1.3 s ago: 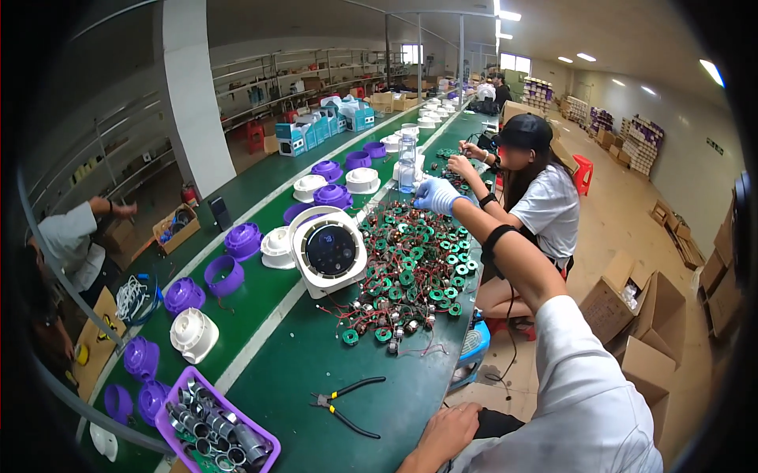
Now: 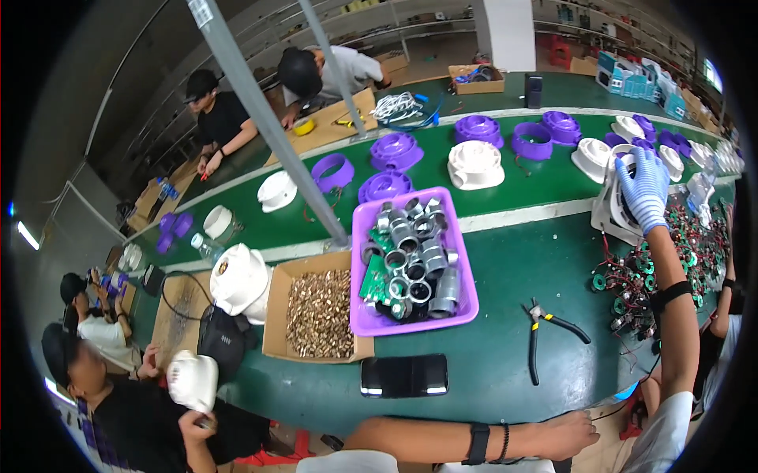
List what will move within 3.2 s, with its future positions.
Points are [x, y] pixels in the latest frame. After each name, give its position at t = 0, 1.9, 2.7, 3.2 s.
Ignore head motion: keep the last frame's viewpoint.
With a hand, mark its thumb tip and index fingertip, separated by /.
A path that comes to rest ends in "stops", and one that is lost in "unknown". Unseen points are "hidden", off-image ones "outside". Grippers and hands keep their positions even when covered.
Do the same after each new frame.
yellow and black cutting pliers: [545, 326] [545, 326] [559, 336] [544, 331]
white round plastic motor housing: [193, 381] [266, 425] [533, 287] [534, 290]
left hand: [577, 446]/[579, 441] [217, 440]/[229, 414] [539, 242]/[520, 228] [545, 242]/[522, 228]
right hand: [620, 163]/[633, 154] [545, 301]/[568, 266] [556, 351]/[550, 357] [535, 342]/[526, 356]

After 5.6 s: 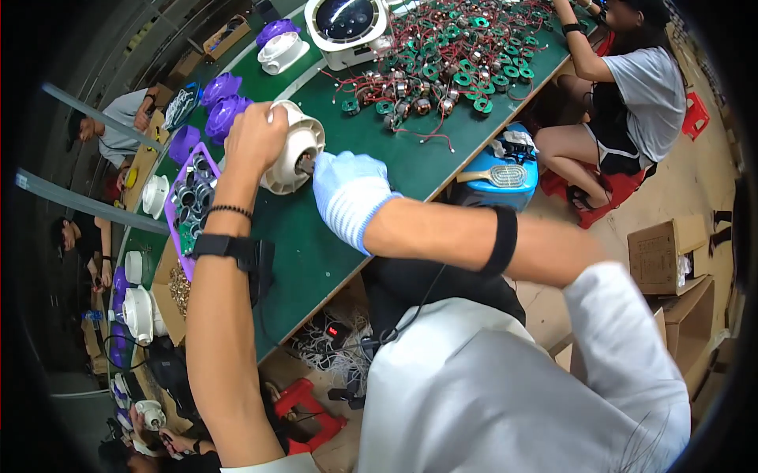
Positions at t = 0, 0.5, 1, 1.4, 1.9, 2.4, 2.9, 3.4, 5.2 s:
yellow and black cutting pliers: [311, 166] [333, 169] [336, 174] [312, 158] [320, 173] [326, 168] [340, 174] [504, 111] [357, 188]
white round plastic motor housing: [291, 148] [298, 144] [296, 148] [295, 147] [299, 145] [304, 137] [313, 136] [267, 156] [204, 140]
left hand: [280, 107]/[276, 112] [284, 107]/[283, 110] [284, 108]/[282, 114] [285, 104]/[281, 112] [291, 104]/[286, 109] [294, 102]/[290, 105] [306, 99]/[301, 99] [256, 121]/[253, 127] [170, 135]/[180, 142]
right hand: [329, 191]/[336, 182] [339, 190]/[351, 190] [331, 191]/[337, 209] [338, 188]/[342, 181] [326, 192]/[327, 188] [330, 187]/[334, 185] [339, 190]/[344, 186] [479, 149]/[481, 150] [310, 172]/[309, 143]

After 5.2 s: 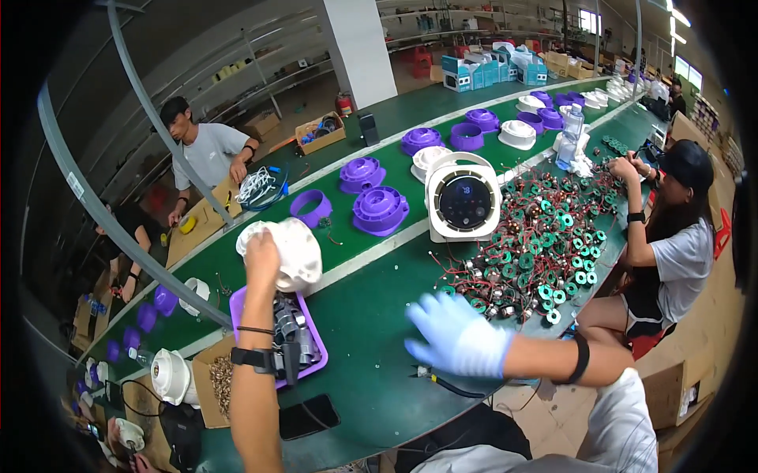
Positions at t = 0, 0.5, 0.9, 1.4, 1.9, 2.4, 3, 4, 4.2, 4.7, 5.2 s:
white round plastic motor housing: [290, 254] [285, 255] [318, 219] [338, 220] [362, 207] stops
small motor with red wires: [327, 228] [325, 215] [405, 208] [567, 200] [574, 193] hidden hidden hidden hidden hidden hidden
small motor with red wires: hidden hidden hidden hidden hidden hidden hidden [517, 91] [534, 94] [573, 94] [621, 97]
left hand: [257, 234]/[263, 241] [257, 257]/[265, 251] [302, 217]/[306, 211] [339, 241]/[333, 229] [412, 292]/[405, 265] [481, 169]/[474, 150] [484, 203]/[485, 195] [484, 219]/[481, 205] [486, 217]/[484, 202] [475, 223]/[473, 189] [503, 359]/[501, 322]
right hand: [405, 348]/[409, 321] [327, 222]/[328, 219] [361, 242]/[362, 238] [565, 207]/[571, 202] [571, 201]/[574, 191] [525, 106]/[536, 115] [516, 114]/[522, 110] [516, 84]/[517, 91] [535, 89]/[537, 96] [582, 210]/[585, 213] [617, 106]/[614, 100]

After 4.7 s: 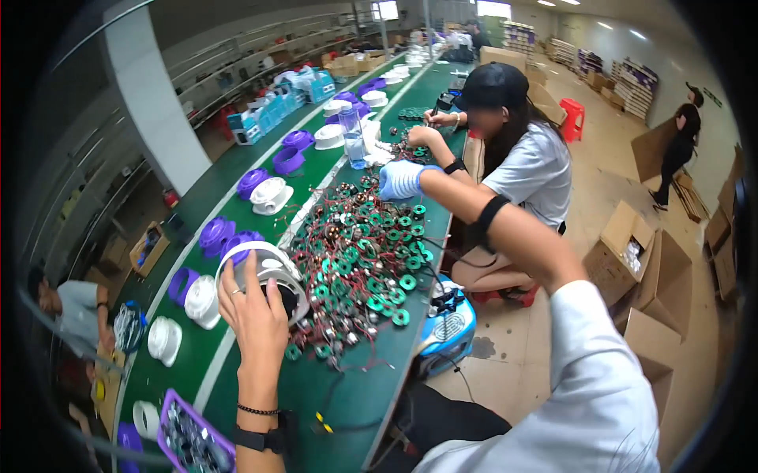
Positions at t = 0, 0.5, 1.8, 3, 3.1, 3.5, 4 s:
small motor with red wires: [325, 103] [368, 79] hidden hidden hidden hidden hidden
left hand: [272, 286]/[254, 257] [362, 389]/[333, 363] [446, 254]/[443, 249] [336, 403]/[336, 391] [306, 440]/[304, 430] [308, 457]/[306, 451] [311, 452]/[311, 445]
right hand: [387, 201]/[394, 201] [363, 91]/[364, 84] [414, 99]/[381, 101] [337, 388]/[346, 403] [255, 421]/[249, 422] [195, 376]/[189, 367] [194, 367]/[194, 360]

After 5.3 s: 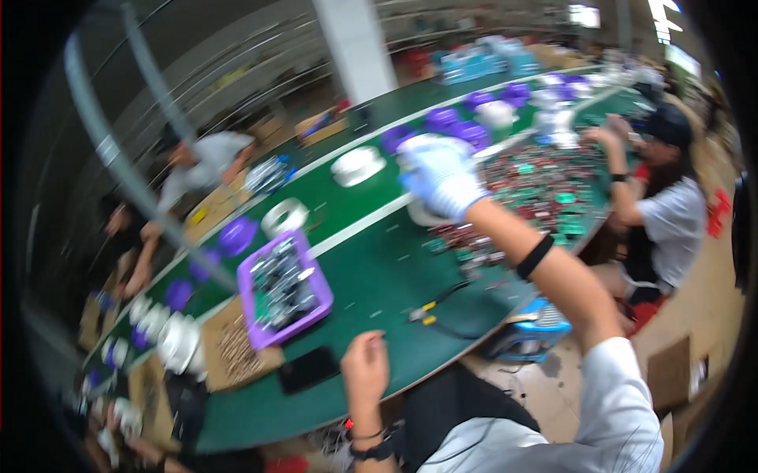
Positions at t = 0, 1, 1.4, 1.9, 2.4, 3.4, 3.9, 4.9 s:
white fan with black round face and handle: [436, 195] [460, 187] [456, 177] [451, 177] [450, 181] [421, 185] [429, 154] [425, 183]
left hand: [378, 340]/[379, 335] [454, 312]/[455, 304] [446, 298]/[449, 296] [422, 290]/[426, 289] [422, 290]/[426, 288] [409, 235]/[404, 218] [411, 257]/[399, 232] [410, 302]/[405, 279]
right hand: [414, 175]/[417, 157] [427, 172]/[440, 158] [421, 169]/[435, 161] [422, 167]/[432, 153] [463, 215]/[433, 154] [442, 230]/[398, 150] [432, 183]/[408, 120] [432, 214]/[402, 157]

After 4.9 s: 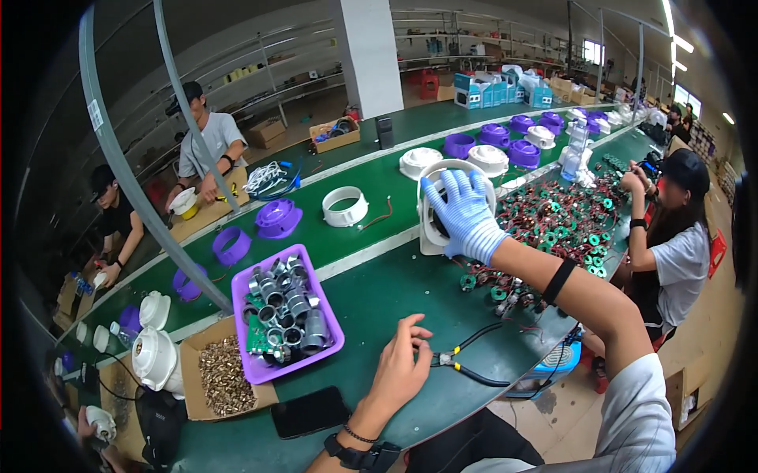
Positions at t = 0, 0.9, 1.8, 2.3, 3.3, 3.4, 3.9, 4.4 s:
left hand: [426, 344]/[421, 318] [428, 342]/[424, 320] [429, 341]/[432, 335] [430, 339]/[432, 335] [429, 340]/[431, 336] [430, 340]/[433, 336] [426, 344]/[429, 337] [419, 321]/[421, 309]
right hand: [451, 246]/[428, 181] [424, 191]/[443, 169] [429, 203]/[433, 167] [430, 213]/[434, 172] [428, 211]/[434, 173] [430, 209]/[436, 173] [424, 212]/[431, 176] [423, 214]/[431, 177]

